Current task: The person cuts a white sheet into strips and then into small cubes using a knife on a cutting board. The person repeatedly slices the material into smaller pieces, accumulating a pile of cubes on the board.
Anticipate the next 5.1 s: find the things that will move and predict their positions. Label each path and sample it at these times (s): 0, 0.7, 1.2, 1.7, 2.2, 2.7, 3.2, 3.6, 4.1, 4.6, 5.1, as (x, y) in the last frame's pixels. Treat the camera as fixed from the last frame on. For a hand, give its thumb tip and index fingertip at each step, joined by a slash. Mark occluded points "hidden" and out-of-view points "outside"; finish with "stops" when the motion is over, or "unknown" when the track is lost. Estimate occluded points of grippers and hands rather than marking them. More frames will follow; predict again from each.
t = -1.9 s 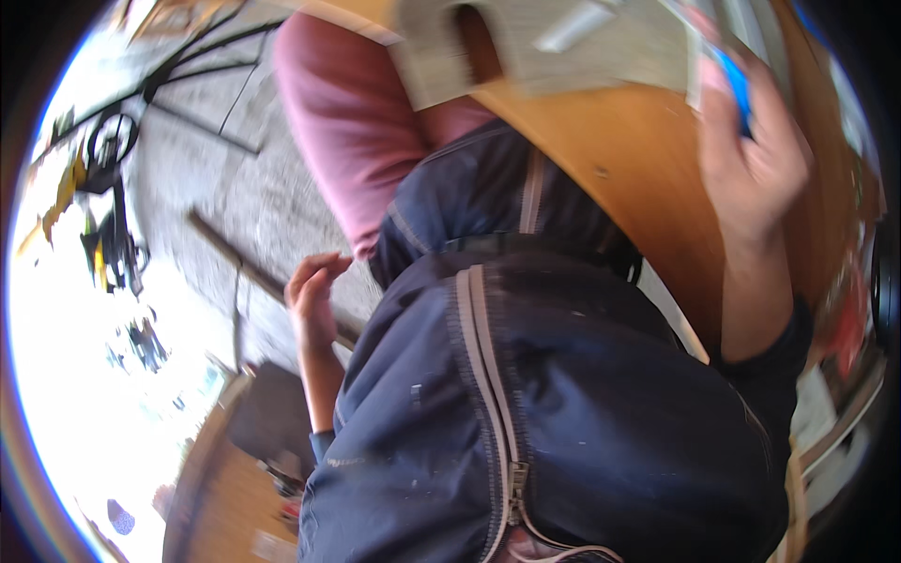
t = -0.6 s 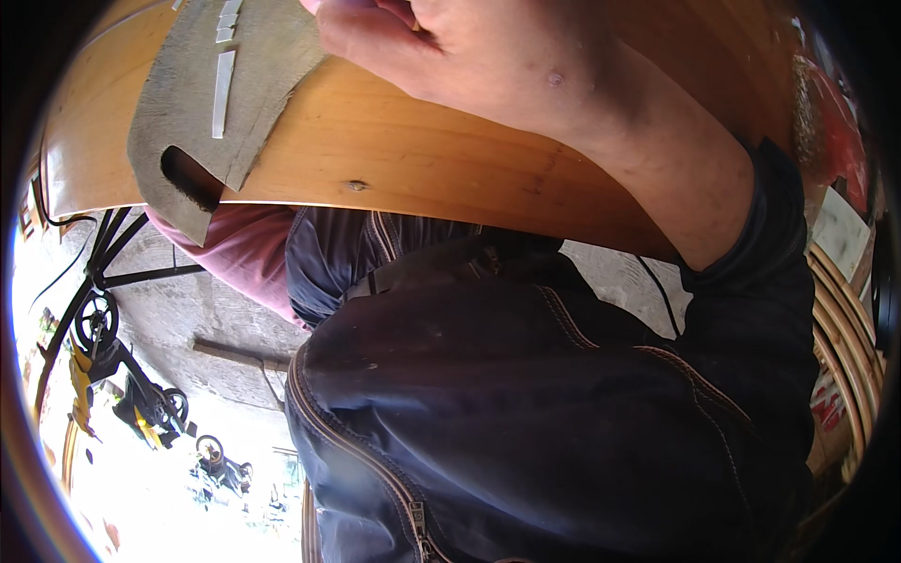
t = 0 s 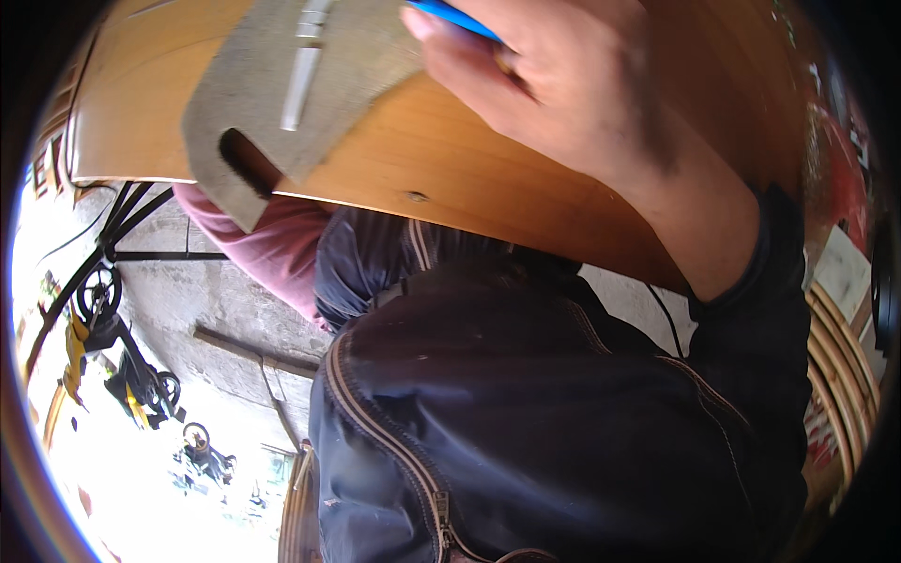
knife with blue handle: (420, 4) (415, 16) (407, 69) (410, 69) (420, 62) (439, 75) (453, 70) (444, 86) (441, 77) (445, 90) (424, 83)
short straight white strip: (298, 89) (298, 89) (313, 79) (316, 73) (313, 73) (322, 81) (322, 81) (324, 91) (321, 88) (318, 98) (313, 103)
left hand: (330, 384)/(333, 379) (300, 192)/(262, 152) (366, 150)/(325, 83) (374, 147)/(325, 76) (378, 150)/(323, 81) (378, 149)/(328, 76) (376, 160)/(332, 96) (373, 163)/(334, 94) (379, 164)/(332, 99) (376, 169)/(327, 104) (374, 172)/(324, 114)
right hand: (432, 41)/outside (469, 39)/outside (526, 107)/(394, 46) (524, 120)/(388, 54) (531, 108)/(400, 45) (543, 115)/(412, 59) (555, 103)/(426, 49) (546, 126)/(410, 63) (548, 116)/(418, 61) (543, 122)/(418, 74) (546, 122)/(405, 72)

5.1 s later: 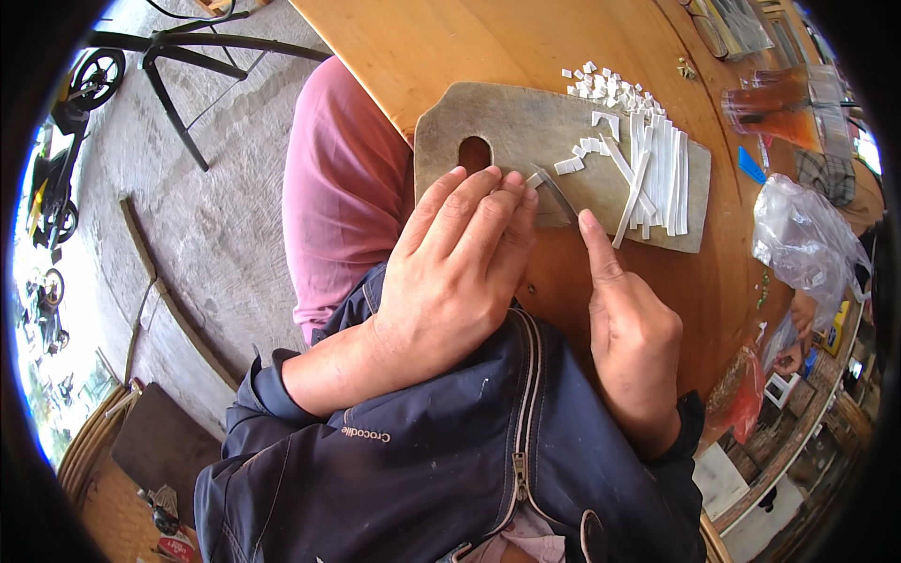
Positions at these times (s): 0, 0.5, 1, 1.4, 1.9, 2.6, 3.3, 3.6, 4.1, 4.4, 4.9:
knife with blue handle: (577, 225) (578, 241) (571, 226) (573, 244) (559, 235) (675, 226) (675, 217) (672, 215) (624, 223) (605, 231) (623, 232)
short straight white strip: (534, 180) (532, 183) (527, 185) (523, 184) (520, 193) hidden hidden hidden hidden hidden hidden
bent L-shaped white piece: (607, 118) (607, 118) (607, 118) (607, 118) (607, 118) (607, 122) (606, 125) (600, 117) (567, 82) (547, 160) (555, 166)
left hand: (504, 245)/(531, 192) (496, 248)/(531, 196) (493, 251)/(525, 193) (488, 248)/(522, 193) (485, 259)/(518, 202) (579, 170)/(600, 129) (584, 113)/(591, 99) (584, 106)/(584, 93) (558, 88)/(557, 78) (525, 166)/(525, 150) (542, 187)/(540, 156)
right hand: (611, 291)/(586, 217) (607, 294)/(583, 226) (598, 295)/(580, 219) (605, 292)/(578, 227) (587, 301)/(566, 225) (681, 255)/(684, 196) (679, 247)/(683, 190) (678, 245)/(682, 189) (638, 269)/(633, 207) (621, 273)/(612, 213) (632, 275)/(630, 200)

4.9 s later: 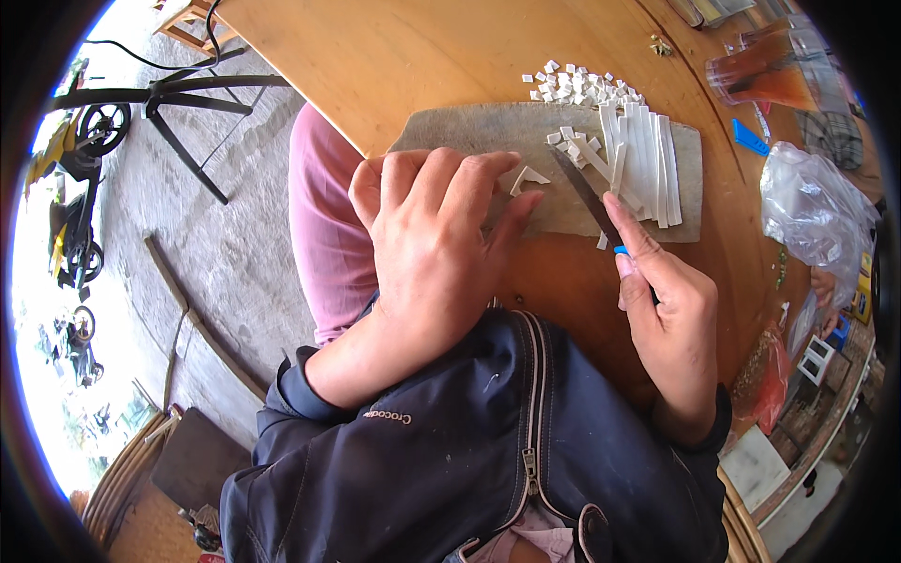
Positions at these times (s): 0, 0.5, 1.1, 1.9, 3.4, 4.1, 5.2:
knife with blue handle: (610, 229) (589, 236) (608, 238) (611, 224) (588, 230) (593, 240) (593, 228)
left hand: (519, 196)/(509, 168) (520, 215)/(515, 189) (514, 223)/(512, 206) (526, 223)/(525, 197) (506, 221)/(524, 181) (508, 223)/(522, 184) (510, 220)/(524, 194)
right hand: (626, 272)/(610, 197) (609, 284)/(589, 206) (626, 286)/(606, 206) (625, 269)/(605, 193) (621, 269)/(586, 207) (623, 280)/(594, 210) (626, 269)/(593, 205)

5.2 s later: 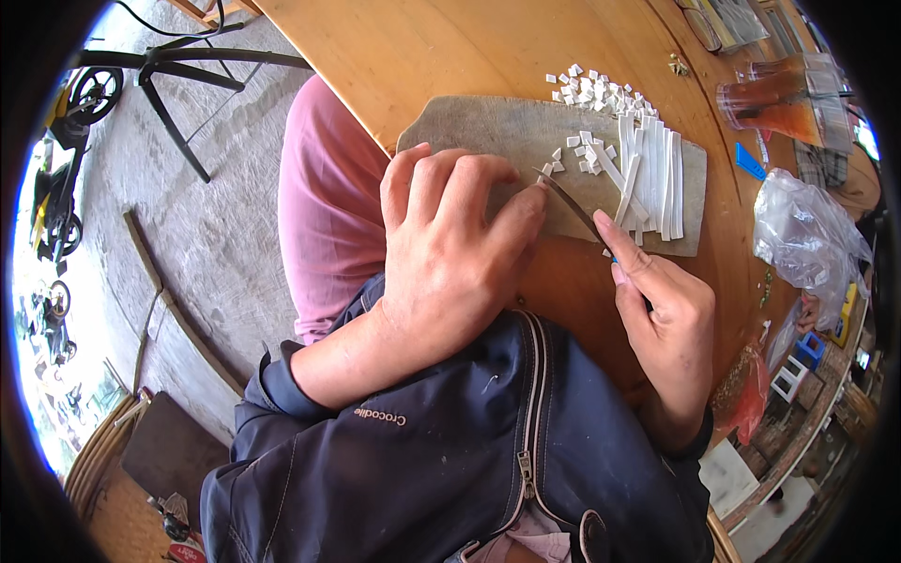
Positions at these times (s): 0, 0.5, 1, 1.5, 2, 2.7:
knife with blue handle: (598, 235) (594, 225) (611, 241) (613, 256) (601, 253) (571, 235)
left hand: (517, 219)/(537, 194) (510, 233)/(538, 198) (507, 245)/(532, 200) (504, 237)/(535, 193) (506, 239)/(537, 194) (512, 252)/(528, 197)
right hand: (625, 278)/(603, 212) (629, 269)/(600, 208) (632, 273)/(615, 216) (641, 292)/(620, 233) (621, 297)/(604, 224) (601, 314)/(581, 228)

